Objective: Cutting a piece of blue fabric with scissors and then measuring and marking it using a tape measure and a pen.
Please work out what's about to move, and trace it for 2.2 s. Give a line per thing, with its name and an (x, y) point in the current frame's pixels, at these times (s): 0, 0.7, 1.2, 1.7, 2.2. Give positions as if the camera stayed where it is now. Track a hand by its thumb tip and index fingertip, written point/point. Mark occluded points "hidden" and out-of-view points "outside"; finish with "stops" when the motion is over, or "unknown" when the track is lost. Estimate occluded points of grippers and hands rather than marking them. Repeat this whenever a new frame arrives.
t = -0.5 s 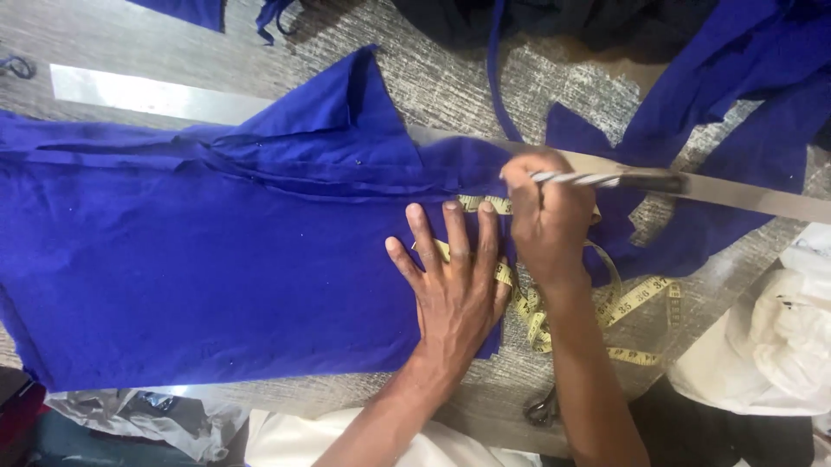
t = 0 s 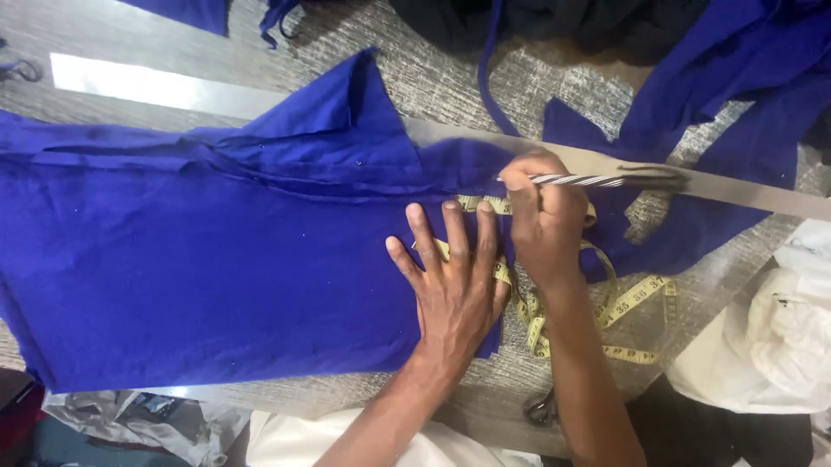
black and white striped pen: (597, 180) (681, 210) (674, 226) (599, 212) (552, 247)
yellow tape measure: (532, 309) (545, 302) (557, 301) (554, 312) (500, 304)
left hand: (494, 260)/(489, 204) (498, 270)/(497, 212) (527, 264)/(534, 211) (522, 265)/(530, 213) (502, 355)/(503, 299)
right hand: (517, 173)/(504, 179) (588, 199)/(570, 197) (594, 212)/(578, 208) (558, 192)/(546, 184) (540, 241)/(534, 215)

